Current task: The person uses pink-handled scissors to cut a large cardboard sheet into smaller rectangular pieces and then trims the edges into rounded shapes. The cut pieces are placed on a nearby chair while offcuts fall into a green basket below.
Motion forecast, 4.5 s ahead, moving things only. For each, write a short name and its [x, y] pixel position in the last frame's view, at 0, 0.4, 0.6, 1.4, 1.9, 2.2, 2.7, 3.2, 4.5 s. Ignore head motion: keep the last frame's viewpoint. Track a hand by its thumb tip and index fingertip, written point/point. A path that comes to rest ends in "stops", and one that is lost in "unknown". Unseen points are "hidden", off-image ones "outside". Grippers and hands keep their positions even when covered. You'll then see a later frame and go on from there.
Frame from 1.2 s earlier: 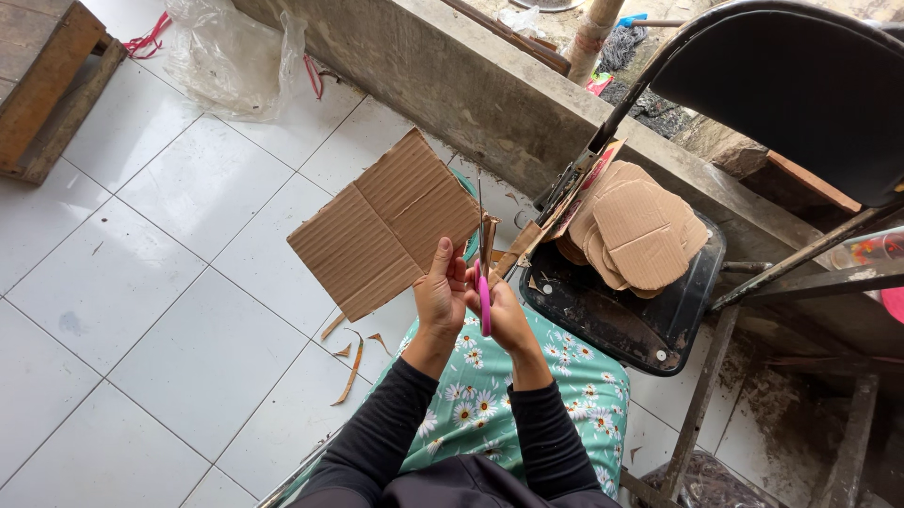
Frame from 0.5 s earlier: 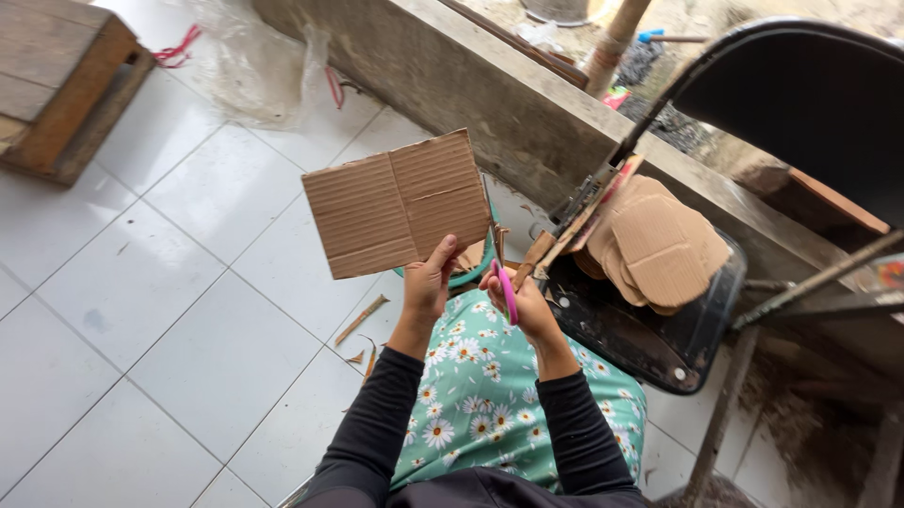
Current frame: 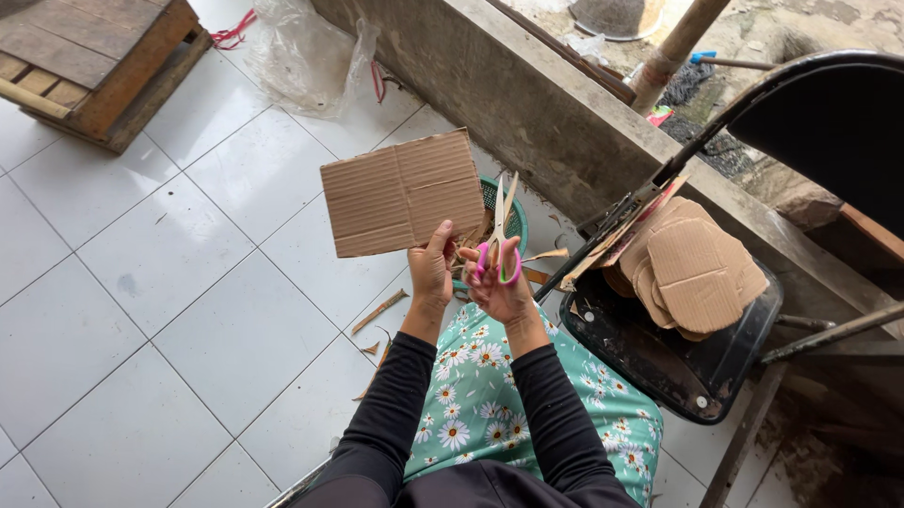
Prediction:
brown cardboard sheet: [403, 193] [407, 192] [424, 199] [451, 191] [442, 179] [438, 171] [456, 207] [460, 254] [469, 253]
pink-handled scissors: [499, 240] [509, 255] [514, 267] [543, 273] [520, 283] [519, 282] [530, 276] [531, 285] [537, 304]
left hand: [446, 226]/[444, 225] [441, 235]/[437, 224] [446, 238]/[444, 227] [460, 252]/[463, 232] [407, 216]/[389, 199] [405, 207]/[383, 186] [413, 222]/[409, 211] [410, 226]/[418, 237] [426, 207]/[426, 218]
right hand: [522, 241]/[464, 256] [513, 260]/[474, 261] [493, 281]/[493, 267] [543, 291]/[515, 290] [507, 292]/[500, 299] [511, 288]/[499, 303] [512, 287]/[510, 283] [513, 305]/[524, 304] [519, 316]/[521, 323]

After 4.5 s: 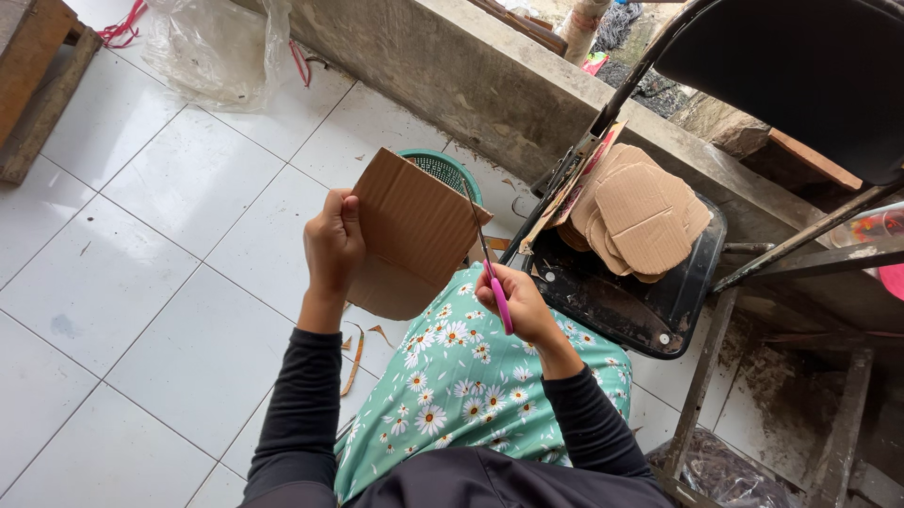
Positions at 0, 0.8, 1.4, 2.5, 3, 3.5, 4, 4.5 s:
brown cardboard sheet: [410, 234] [386, 235] [407, 215] [360, 211] [366, 221] [376, 229] [346, 236] [365, 243]
pink-handled scissors: [490, 272] [487, 246] [509, 242] [469, 282] [472, 281] [477, 274] [477, 276] [474, 289]
left hand: [352, 194]/[357, 205] [373, 177]/[370, 178] [448, 274]/[442, 254] [420, 252]/[415, 232] [428, 258]/[428, 241] [434, 267]/[433, 252] [413, 273]/[411, 255] [428, 281]/[428, 262]
right hand: [474, 289]/[479, 295] [471, 264]/[465, 262] [476, 248]/[480, 240] [451, 299]/[454, 295] [462, 289]/[455, 302] [468, 283]/[455, 296] [462, 287]/[454, 282] [458, 299]/[464, 312]

